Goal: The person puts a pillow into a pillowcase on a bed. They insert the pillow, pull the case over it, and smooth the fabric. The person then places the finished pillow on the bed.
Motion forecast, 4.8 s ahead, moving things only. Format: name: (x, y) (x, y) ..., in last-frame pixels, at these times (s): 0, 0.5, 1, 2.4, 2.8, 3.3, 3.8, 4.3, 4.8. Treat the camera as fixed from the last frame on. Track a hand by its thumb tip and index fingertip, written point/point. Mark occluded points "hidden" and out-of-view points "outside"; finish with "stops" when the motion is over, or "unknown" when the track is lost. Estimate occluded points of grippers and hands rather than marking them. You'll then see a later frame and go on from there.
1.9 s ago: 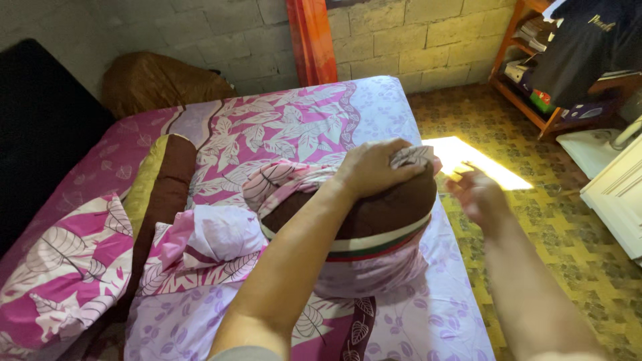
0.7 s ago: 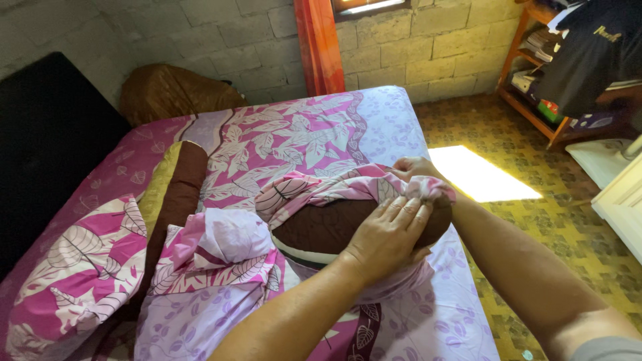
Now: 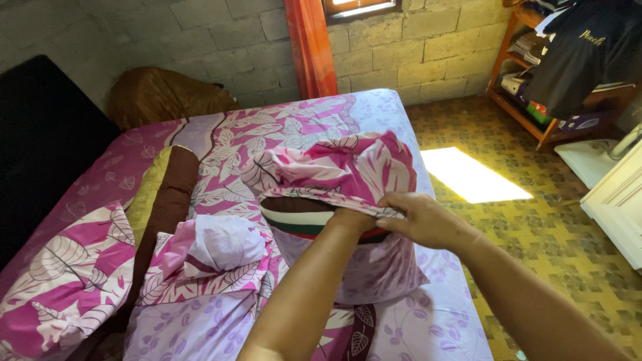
pillow in pink and lilac leaf-print pillowcase: (343, 221) (357, 219) (358, 217) (334, 224) (346, 217) (352, 216) (367, 251) (376, 307) (383, 302)
left hand: (405, 184)/(392, 176) (410, 164)/(399, 155) (420, 170)/(409, 159) (276, 146)/(267, 138) (289, 166)/(290, 163) (298, 203)/(304, 191) (311, 171)/(295, 177) (355, 262)/(354, 258) (352, 256)/(358, 238)
right hand: (383, 225)/(382, 210) (460, 140)/(460, 124) (495, 137)/(478, 131) (368, 209)/(355, 185) (367, 232)/(371, 218) (413, 192)/(419, 179) (446, 213)/(436, 201) (422, 246)/(423, 248) (420, 272)/(416, 262)

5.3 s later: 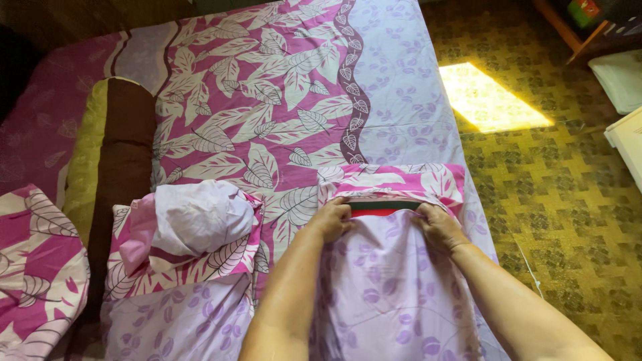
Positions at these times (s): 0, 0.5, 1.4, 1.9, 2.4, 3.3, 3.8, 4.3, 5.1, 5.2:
pillow in pink and lilac leaf-print pillowcase: (393, 263) (397, 256) (391, 264) (401, 267) (386, 269) (388, 206) (415, 185) (421, 221) (426, 243) (430, 242)
left hand: (353, 224)/(346, 219) (356, 213)/(351, 201) (324, 234)/(324, 228) (320, 227)/(320, 225) (303, 270)/(305, 273) (315, 244)/(312, 230) (286, 200)/(309, 192) (294, 191)/(312, 187) (295, 202)/(308, 195) (298, 198)/(310, 191)
right hand: (414, 218)/(418, 212) (421, 207)/(432, 208) (462, 240)/(464, 237) (472, 253)/(472, 250) (459, 245)/(464, 249) (453, 234)/(445, 217) (505, 198)/(488, 175) (557, 155)/(518, 160) (575, 196)/(529, 194) (567, 209)/(523, 206)

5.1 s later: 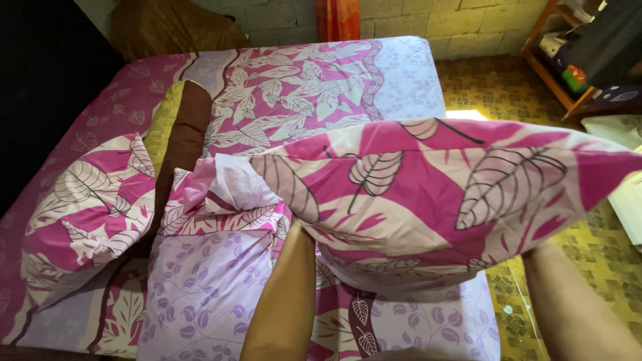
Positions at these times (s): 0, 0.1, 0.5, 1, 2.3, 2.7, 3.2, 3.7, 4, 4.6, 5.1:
pillow in pink and lilac leaf-print pillowcase: (421, 206) (424, 205) (425, 195) (423, 219) (406, 197) (413, 196) (415, 190) (431, 203) (415, 246) (417, 262) (417, 249)
left hand: (323, 175)/(333, 174) (325, 173)/(334, 171) (322, 178)/(329, 176) (336, 195)/(342, 195) (324, 208)/(325, 207) (327, 202)/(328, 205) (328, 176)/(327, 170) (327, 189)/(333, 183) (324, 234)/(305, 223) (381, 252)/(375, 226) (385, 248)/(377, 221)
right hand: (520, 161)/(492, 161) (516, 170)/(488, 170) (504, 167)/(477, 165) (505, 183)/(480, 178) (477, 203)/(484, 197) (473, 221)/(472, 208) (474, 220)/(468, 207) (419, 227)/(422, 222) (401, 279)/(394, 269) (514, 293)/(519, 297) (567, 313)/(565, 320)

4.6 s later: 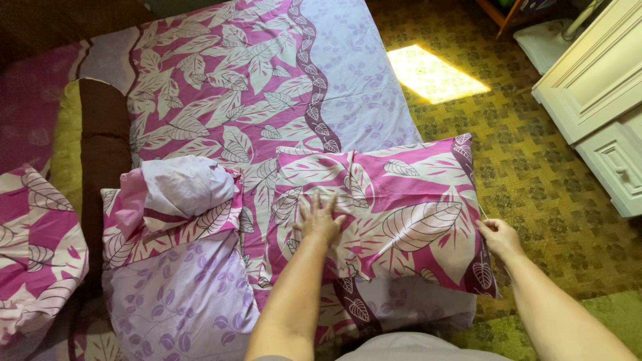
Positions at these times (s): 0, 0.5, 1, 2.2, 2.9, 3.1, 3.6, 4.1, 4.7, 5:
pillow in pink and lilac leaf-print pillowcase: (383, 216) (381, 205) (376, 198) (382, 207) (382, 209) (382, 204) (376, 200) (389, 209) (390, 211) (389, 216)
left hand: (346, 217)/(334, 191) (349, 212)/(335, 186) (365, 201)/(351, 179) (271, 250)/(272, 263) (270, 213)/(269, 218) (283, 189)/(280, 196) (322, 156)/(317, 148) (284, 156)/(272, 170) (280, 163)/(274, 168) (273, 168)/(268, 181)
right hand: (475, 221)/(479, 223) (521, 226)/(519, 232) (487, 241)/(486, 229) (351, 204)/(350, 181) (326, 200)/(329, 178) (323, 207)/(324, 187) (410, 144)/(425, 133) (451, 132)/(463, 139) (475, 130)/(481, 136) (486, 155)/(487, 166)

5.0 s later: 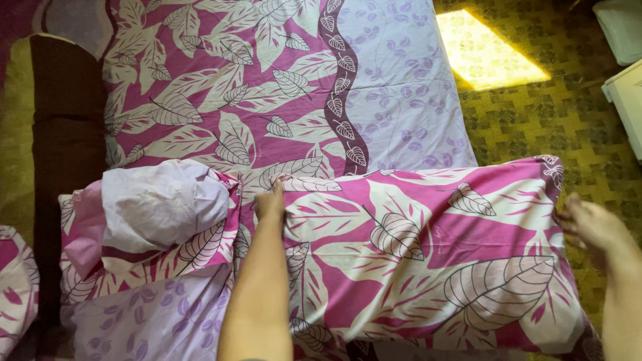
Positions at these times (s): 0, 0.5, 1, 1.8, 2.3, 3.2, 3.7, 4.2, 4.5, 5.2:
pillow in pink and lilac leaf-print pillowcase: (421, 256) (416, 238) (398, 226) (393, 223) (404, 223) (395, 237) (408, 225) (402, 222) (393, 226) (395, 228)
left hand: (279, 181)/(273, 194) (265, 198)/(263, 201) (316, 206)/(307, 188) (252, 278)/(244, 284) (387, 245)/(378, 212) (361, 218)/(349, 194) (391, 217)/(384, 193) (269, 233)/(242, 227) (372, 252)/(357, 218) (356, 219)/(335, 193)
right hand: (567, 196)/(561, 206) (551, 205)/(548, 210) (526, 195)/(537, 198) (530, 310)/(538, 295) (441, 236)/(450, 204) (415, 194)/(414, 171) (404, 205)/(400, 184) (520, 218)/(549, 194) (399, 256)/(399, 227) (420, 214)/(432, 184)

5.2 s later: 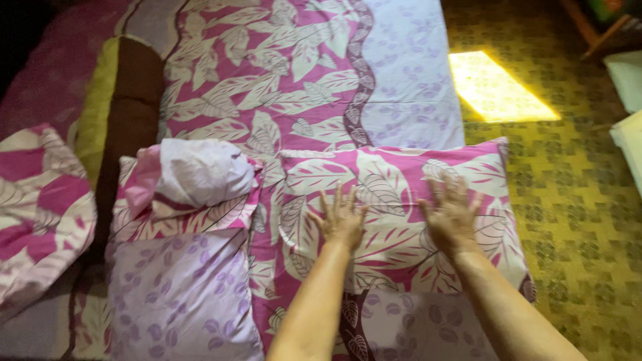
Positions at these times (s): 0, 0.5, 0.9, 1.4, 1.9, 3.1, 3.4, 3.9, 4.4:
pillow in pink and lilac leaf-print pillowcase: (399, 219) (398, 220) (404, 215) (402, 211) (351, 220) (338, 236) stops
crumpled lilac and pink cloth cover: (194, 176) (194, 176) (194, 176) (194, 176) (194, 176) (194, 176) (194, 176) (258, 185) (210, 190)
left hand: (365, 206)/(349, 183) (360, 217)/(344, 191) (341, 210)/(326, 193) (296, 245)/(281, 240) (257, 237)/(227, 230) (204, 267)/(215, 261) (168, 254)/(175, 247) (210, 248)/(193, 244) (166, 239)/(181, 235)
right hand: (421, 203)/(433, 179) (362, 219)/(366, 193) (387, 213)/(387, 188) (488, 209)/(496, 203) (447, 213)/(475, 203) (234, 283)/(240, 243) (188, 273)/(191, 234) (226, 251)/(201, 209) (186, 200)/(180, 189)

